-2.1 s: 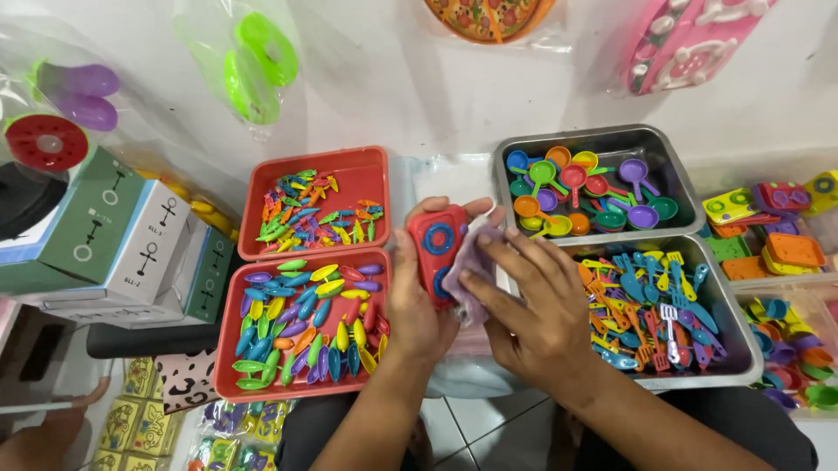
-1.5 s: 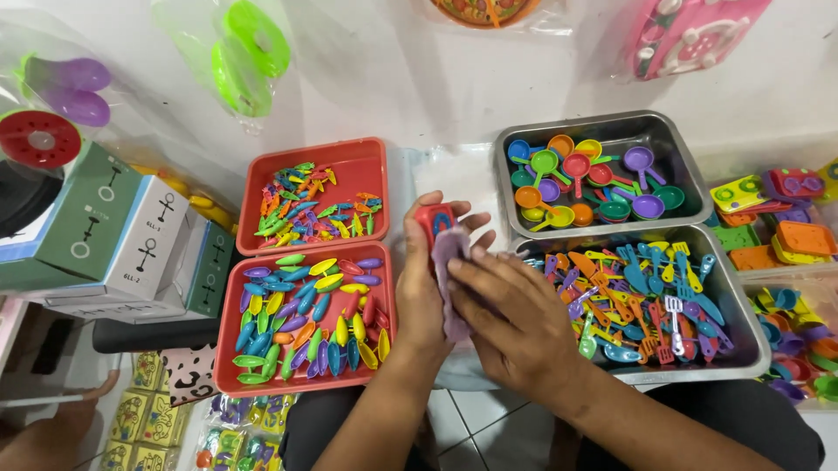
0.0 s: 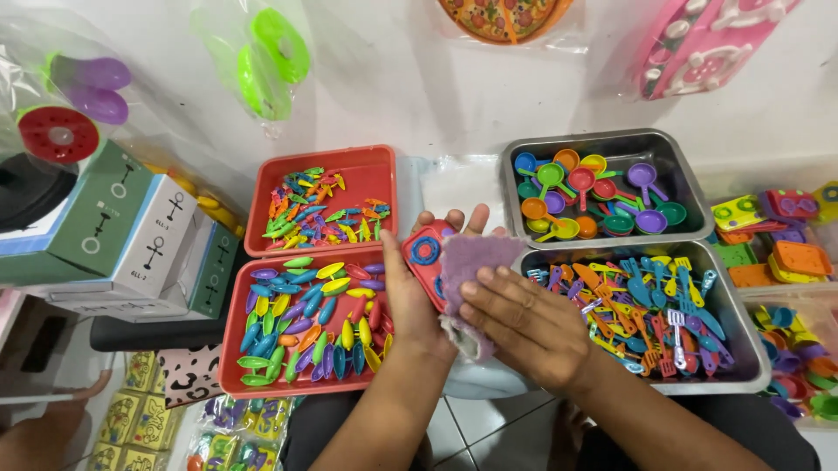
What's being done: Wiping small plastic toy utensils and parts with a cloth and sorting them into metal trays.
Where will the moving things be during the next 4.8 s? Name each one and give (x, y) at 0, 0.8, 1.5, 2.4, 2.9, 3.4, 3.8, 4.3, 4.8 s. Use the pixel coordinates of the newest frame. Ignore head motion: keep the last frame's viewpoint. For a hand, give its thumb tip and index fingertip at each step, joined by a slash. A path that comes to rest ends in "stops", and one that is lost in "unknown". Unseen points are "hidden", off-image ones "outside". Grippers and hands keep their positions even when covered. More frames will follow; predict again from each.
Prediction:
red toy stove with blue burners: (431, 262) (454, 260) (475, 258) (458, 264) (467, 273) (461, 261) (473, 277) hidden hidden
purple and grey cloth: (474, 281) (504, 278) (538, 258) (522, 273) (512, 304) (515, 293) (553, 220) (469, 260) (478, 241)
left hand: (380, 231)/(423, 218) (467, 243)/(495, 288) (524, 268)/(496, 241) (480, 267)/(479, 259) (500, 277)/(494, 266) (492, 262)/(484, 252) (435, 217)/(491, 219) (414, 227)/(480, 209) (434, 232)/(483, 231)
right hand: (469, 334)/(465, 306) (487, 292)/(483, 241) (540, 238)/(537, 217) (537, 270)/(586, 284) (531, 294)/(566, 301) (550, 280)/(515, 227) (543, 258)/(556, 235) (471, 330)/(453, 265) (488, 297)/(467, 252)

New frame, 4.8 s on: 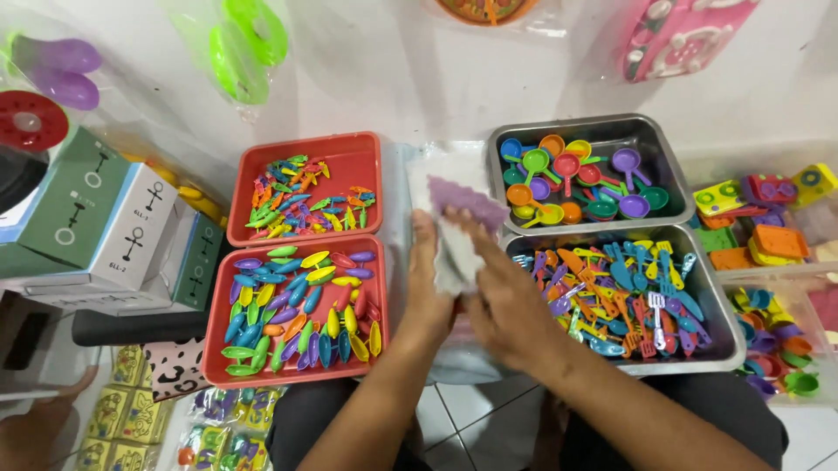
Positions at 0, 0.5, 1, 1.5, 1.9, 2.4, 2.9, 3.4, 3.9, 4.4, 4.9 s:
red toy stove with blue burners: hidden hidden hidden (424, 250) hidden hidden hidden (388, 250) (393, 234) (496, 269) (464, 229)
purple and grey cloth: (460, 232) (456, 231) (452, 235) (458, 234) (436, 263) (438, 262) (452, 263) (431, 266) (425, 284) (522, 247) (531, 258)
left hand: (415, 223)/(466, 221) (394, 219)/(454, 211) (396, 220)/(457, 209) (392, 224)/(445, 207) (361, 219)/(433, 178) (377, 229)/(446, 190) (395, 235)/(462, 198) (347, 228)/(416, 184) (336, 230)/(400, 202) (477, 234)/(517, 246) (422, 214)/(472, 210)
right hand: (470, 288)/(449, 242) (462, 282)/(449, 222) (473, 293)/(442, 233) (471, 293)/(447, 225) (454, 331)/(422, 272) (460, 319)/(424, 267) (463, 320)/(431, 269) (441, 331)/(412, 274) (448, 350)/(405, 283) (531, 233)/(523, 214) (540, 255)/(521, 240)

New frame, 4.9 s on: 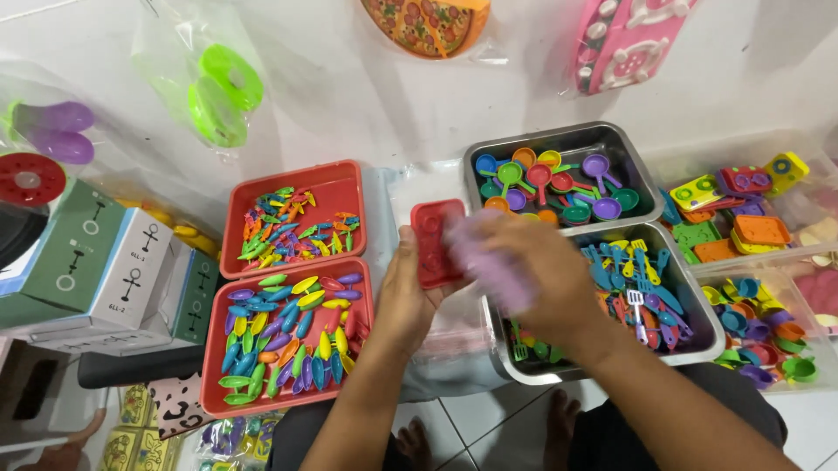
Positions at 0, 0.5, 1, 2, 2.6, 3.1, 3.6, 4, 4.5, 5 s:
red toy stove with blue burners: (439, 242) (428, 241) (442, 222) (448, 256) (444, 250) (447, 242) (445, 241) (448, 252) (462, 227) (451, 260)
purple and grey cloth: (491, 262) (454, 272) (456, 266) (493, 246) (526, 226) (466, 271) (463, 266) (466, 261) (509, 258) (482, 255)
left hand: (397, 232)/(446, 224) (396, 236)/(432, 262) (416, 247)/(447, 232) (421, 244)/(445, 220) (417, 237)/(441, 223) (420, 242)/(453, 236) (418, 246)/(448, 237) (428, 237)/(451, 209) (450, 242)/(463, 198) (428, 240)/(475, 228)
right hand: (499, 258)/(479, 246) (460, 282)/(438, 274) (463, 275)/(433, 244) (466, 270)/(497, 226) (503, 236)/(508, 214) (449, 276)/(440, 256) (444, 286)/(440, 253) (458, 268)/(449, 242) (500, 244)/(499, 240) (474, 268)/(464, 233)

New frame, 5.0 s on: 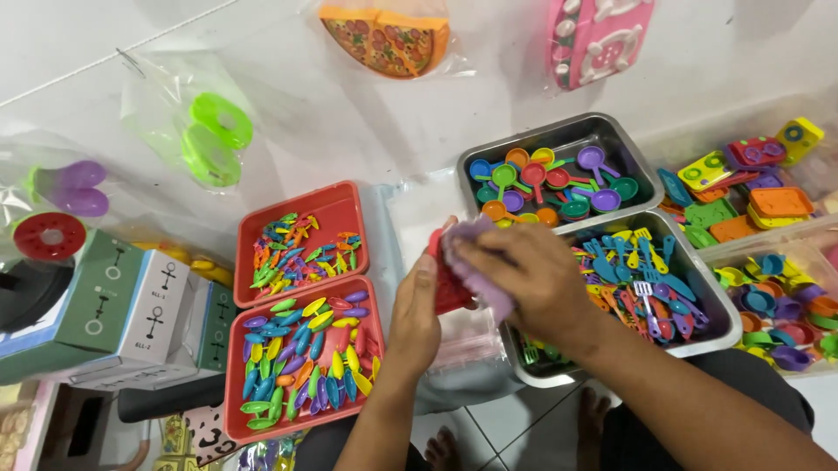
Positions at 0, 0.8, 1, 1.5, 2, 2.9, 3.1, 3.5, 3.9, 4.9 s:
red toy stove with blue burners: (446, 271) (435, 258) (447, 256) (446, 253) (423, 246) (425, 242) (412, 250) (413, 251) (427, 253) (438, 253)
purple and grey cloth: (475, 264) (462, 290) (460, 279) (463, 298) (448, 298) (457, 292) (461, 281) (457, 293) (472, 262) (461, 268)
left hand: (421, 254)/(469, 236) (400, 251)/(440, 235) (412, 255)/(459, 251) (412, 256)/(458, 247) (375, 244)/(436, 225) (395, 258)/(423, 210) (370, 254)/(410, 213) (373, 254)/(409, 212) (388, 254)/(425, 219) (404, 252)/(436, 220)
right hand: (468, 278)/(457, 244) (451, 305)/(443, 281) (445, 300)/(439, 267) (448, 308)/(443, 280) (434, 305)/(422, 290) (447, 299)/(430, 278) (456, 302)/(441, 270) (449, 303)/(436, 280) (457, 276)/(450, 253) (461, 277)/(444, 258)

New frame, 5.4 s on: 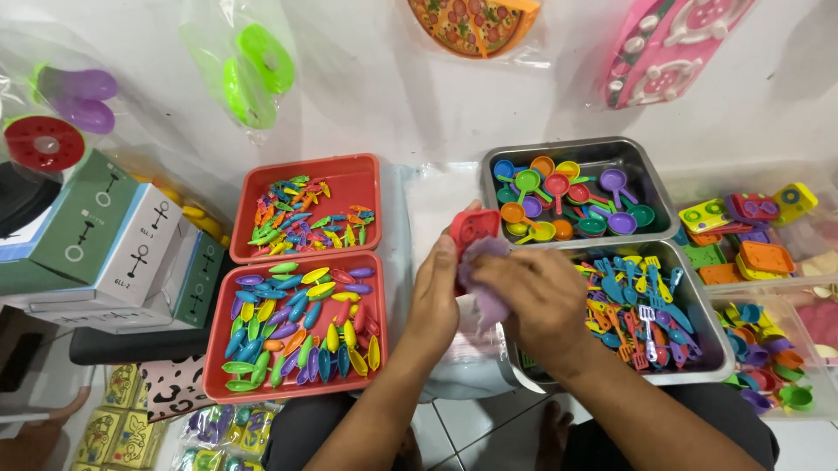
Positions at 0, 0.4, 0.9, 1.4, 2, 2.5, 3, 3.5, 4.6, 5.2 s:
red toy stove with blue burners: (471, 241) (483, 239) (483, 241) (489, 255) (450, 240) (445, 217) (454, 254) (432, 232) (450, 275) (451, 305)
purple and grey cloth: (486, 277) (498, 275) (499, 278) (520, 257) (548, 227) (477, 254) (527, 230) (449, 274) (472, 249) (454, 255)
left hand: (443, 241)/(475, 203) (460, 243)/(486, 207) (453, 248)/(489, 237) (466, 240)/(494, 208) (464, 238)/(452, 219) (422, 232)/(464, 222) (413, 225)/(450, 202) (387, 228)/(430, 207) (413, 226)/(455, 238) (398, 232)/(454, 221)
right hand: (476, 284)/(472, 270) (476, 286)/(492, 276) (473, 293)/(489, 276) (503, 262)/(519, 250) (556, 212)/(548, 206) (463, 281)/(446, 240) (533, 223)/(526, 211) (437, 314)/(419, 278) (474, 275)/(457, 235) (451, 299)/(427, 259)

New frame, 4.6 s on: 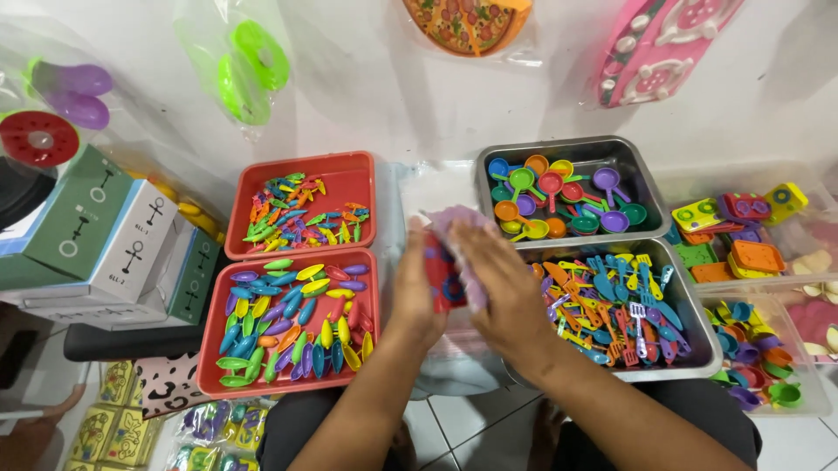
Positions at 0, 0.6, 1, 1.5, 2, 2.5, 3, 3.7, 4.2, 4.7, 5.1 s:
red toy stove with blue burners: (443, 272) (444, 302) (395, 240) (431, 259) (428, 261) stops
purple and grey cloth: (463, 246) (445, 251) (462, 274) (530, 221) (489, 246) (485, 252) (515, 252) hidden hidden hidden (433, 199)
left hand: (406, 223)/(448, 235) (391, 229)/(447, 219) (378, 209)/(381, 191) (451, 260)/(422, 218) (484, 252)/(469, 229) (472, 234)/(458, 243) (486, 292)/(471, 202) unknown
right hand: (465, 272)/(449, 232) (442, 296)/(419, 255) (483, 270)/(471, 241) (527, 223)/(534, 211) (518, 246)/(513, 222) (516, 223)/(521, 249) (520, 245)/(512, 225) (776, 260)/(779, 276) (709, 322)/(714, 307) (714, 319)/(719, 317) (829, 278)/(815, 241)

